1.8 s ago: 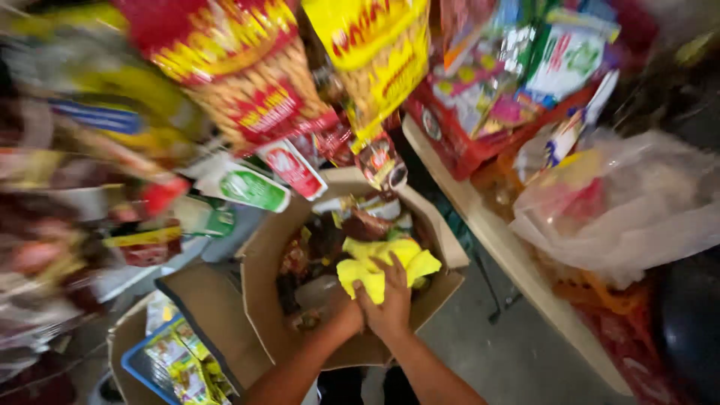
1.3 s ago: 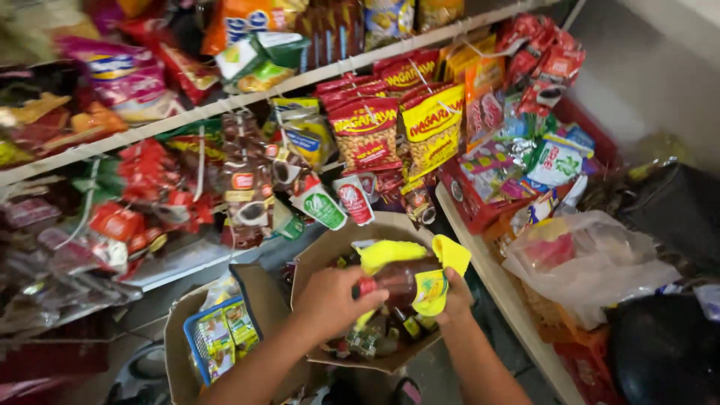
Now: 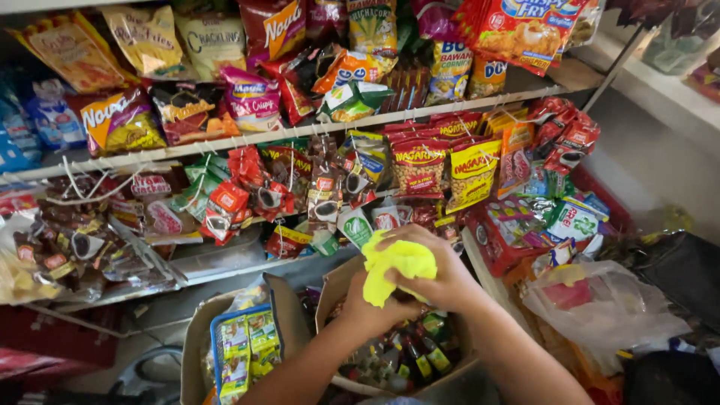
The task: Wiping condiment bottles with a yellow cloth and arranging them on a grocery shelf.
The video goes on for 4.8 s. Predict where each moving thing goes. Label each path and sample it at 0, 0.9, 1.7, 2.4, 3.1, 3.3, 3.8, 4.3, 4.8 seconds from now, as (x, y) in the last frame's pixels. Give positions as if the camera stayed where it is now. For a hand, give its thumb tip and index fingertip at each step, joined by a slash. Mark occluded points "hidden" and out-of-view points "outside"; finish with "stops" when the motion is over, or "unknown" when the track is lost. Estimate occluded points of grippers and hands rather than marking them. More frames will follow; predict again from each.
yellow cloth: (396, 266) (432, 219) (442, 224) (408, 245) (420, 274) (430, 273) (420, 260) (418, 279) hidden
red-capped vinegar bottle with yellow label: (394, 295) (404, 271) (400, 250) (405, 253) (394, 256) (401, 262) (413, 294) (400, 303) (340, 222)
left hand: (423, 308)/(415, 267) (418, 303)/(387, 238) (415, 286)/(386, 235) (409, 273)/(377, 229) (419, 288)/(375, 229) (424, 290)/(380, 219) (422, 287)/(402, 298) (421, 301)/(404, 310) (356, 183)/(340, 198)
right hand: (387, 275)/(383, 249) (429, 226)/(434, 202) (443, 233)/(448, 213) (368, 273)/(375, 258) (439, 271)/(405, 248) (435, 265)/(407, 249) (443, 256)/(397, 256) (449, 267)/(407, 263) (363, 249)/(360, 179)

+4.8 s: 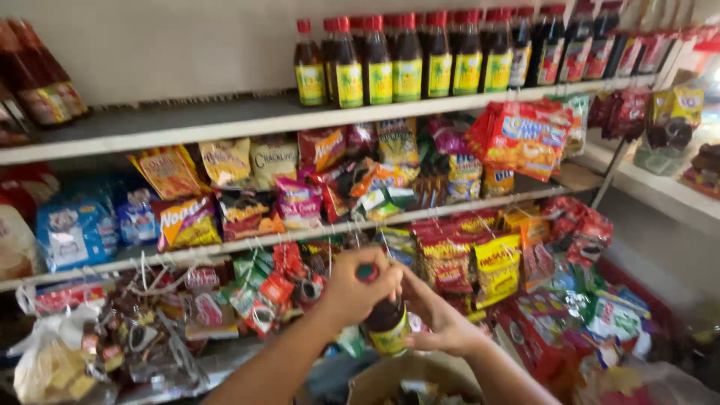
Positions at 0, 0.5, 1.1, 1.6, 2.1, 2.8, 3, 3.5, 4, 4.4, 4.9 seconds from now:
red-capped vinegar bottle with yellow label: (382, 309) (315, 63) (307, 65) (311, 66) (317, 64) (315, 66) (308, 59) hidden hidden hidden hidden
left hand: (398, 272)/(383, 286) (306, 58)/(284, 33) (316, 77)/(297, 61) (324, 76)/(295, 64) (320, 89)/(304, 80) (306, 87)/(300, 84) (308, 72)/(307, 69) (421, 308)/(422, 302) outside outside outside
right hand: (406, 337)/(397, 269) (297, 80)/(322, 43) (296, 80)/(324, 52) (314, 88)/(325, 61) (321, 92)/(329, 83) (320, 93)/(317, 89) (320, 93)/(317, 73) (467, 260)/(467, 256) outside outside outside

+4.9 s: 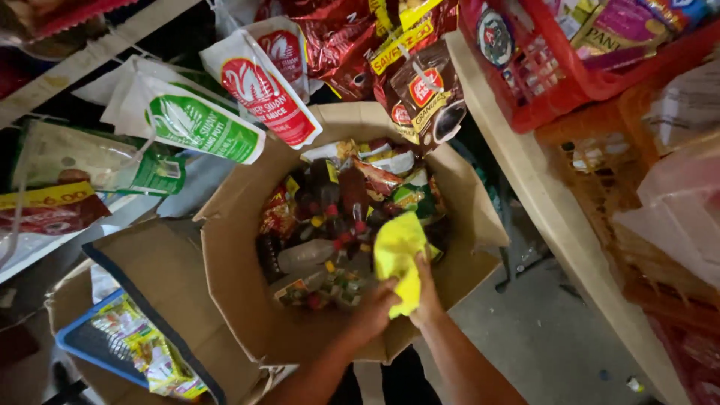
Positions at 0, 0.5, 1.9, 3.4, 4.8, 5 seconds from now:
yellow cloth: (401, 259) (380, 314) (352, 208) (397, 281) (131, 364) (150, 382)
red-capped vinegar bottle with yellow label: hidden (350, 282) (302, 313) hidden hidden hidden
left hand: (397, 298)/(399, 284) (353, 280)/(363, 277) (284, 367)/(295, 345) unknown
right hand: (422, 256)/(418, 248) (391, 279)/(360, 282) (348, 233)/(378, 216) unknown

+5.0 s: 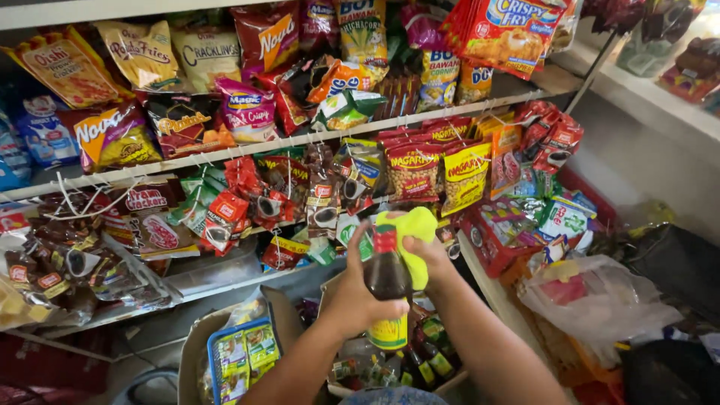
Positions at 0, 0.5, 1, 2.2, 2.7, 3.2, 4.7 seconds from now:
yellow cloth: (413, 240) (408, 288) (420, 281) hidden hidden hidden hidden
red-capped vinegar bottle with yellow label: (387, 288) (367, 265) (377, 273) outside outside outside outside
left hand: (402, 308)/(360, 226) (384, 273)/(357, 235) (398, 285)/(360, 251) outside outside outside outside
right hand: (403, 251)/(389, 222) (420, 272)/(385, 263) (414, 263)/(405, 256) (258, 86)/outside outside outside outside

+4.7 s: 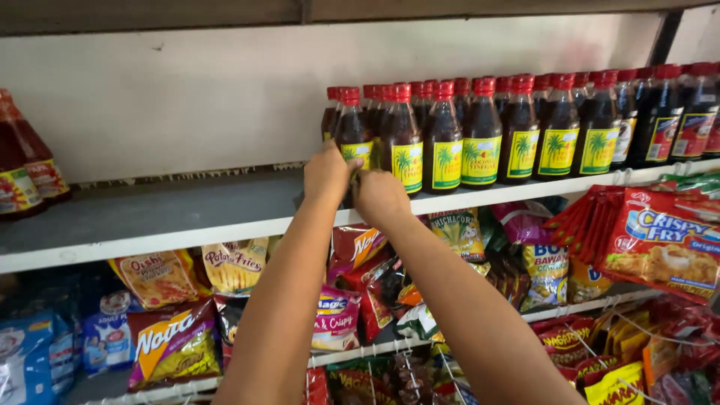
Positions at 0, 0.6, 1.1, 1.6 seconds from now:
left hand: (361, 159)/(334, 149) (348, 176)/(339, 175) (436, 306)/(414, 314) outside
right hand: (358, 179)/(364, 184) (354, 190)/(361, 196) (462, 310)/(446, 298) outside

